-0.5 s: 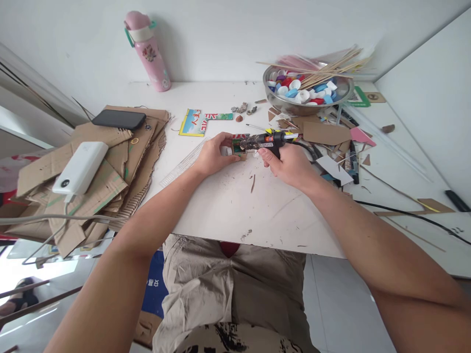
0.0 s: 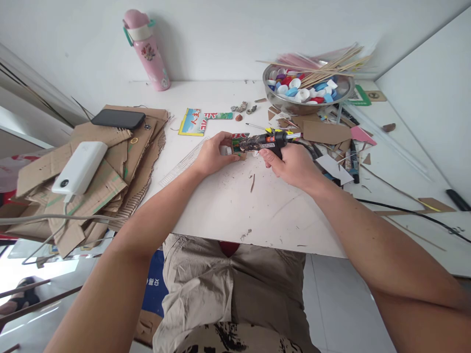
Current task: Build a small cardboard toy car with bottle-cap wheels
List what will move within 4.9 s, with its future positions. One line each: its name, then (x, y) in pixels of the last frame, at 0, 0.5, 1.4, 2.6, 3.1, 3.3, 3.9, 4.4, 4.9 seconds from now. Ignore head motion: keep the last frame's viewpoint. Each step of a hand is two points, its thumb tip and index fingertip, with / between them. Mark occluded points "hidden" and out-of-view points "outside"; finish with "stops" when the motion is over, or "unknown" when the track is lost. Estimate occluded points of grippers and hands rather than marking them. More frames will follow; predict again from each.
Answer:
black hot glue gun: (269, 141) (271, 143) (276, 143) (284, 138) (282, 137) (281, 137) (290, 134) (318, 142) (344, 149)
right hand: (250, 148)/(268, 166) (251, 151)/(270, 166) (257, 148)/(279, 166) (267, 146)/(286, 163) (267, 146)/(286, 160) (266, 146)/(278, 159) (271, 142)/(279, 153) unknown

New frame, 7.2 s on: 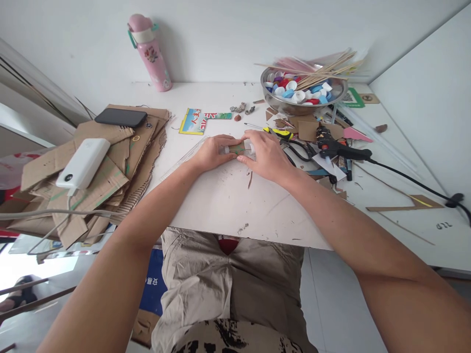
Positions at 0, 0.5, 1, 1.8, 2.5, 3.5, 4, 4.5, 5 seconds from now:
right hand: (235, 156)/(234, 142) (239, 154)/(232, 155) (238, 154)/(228, 155) (240, 155)/(229, 153) (244, 152)/(236, 147) (246, 154)/(230, 149) (245, 154)/(228, 151) (244, 157)/(226, 151) (243, 158)/(225, 149)

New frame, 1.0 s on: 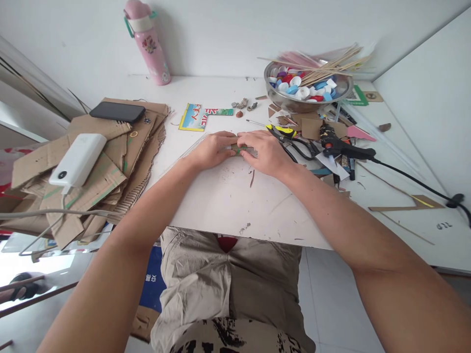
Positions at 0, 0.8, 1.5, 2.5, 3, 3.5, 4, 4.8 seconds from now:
left hand: (235, 153)/(243, 149) (233, 151)/(243, 146) (232, 150)/(242, 141) (232, 151)/(242, 139) (230, 152)/(241, 139) (230, 152)/(240, 139) (229, 153)/(240, 139) (230, 150)/(238, 132)
right hand: (240, 152)/(229, 152) (241, 153)/(230, 150) (245, 150)/(237, 145) (247, 152)/(231, 146) (247, 152)/(229, 148) (245, 154)/(227, 148) (244, 156)/(225, 147) (245, 154)/(231, 135)

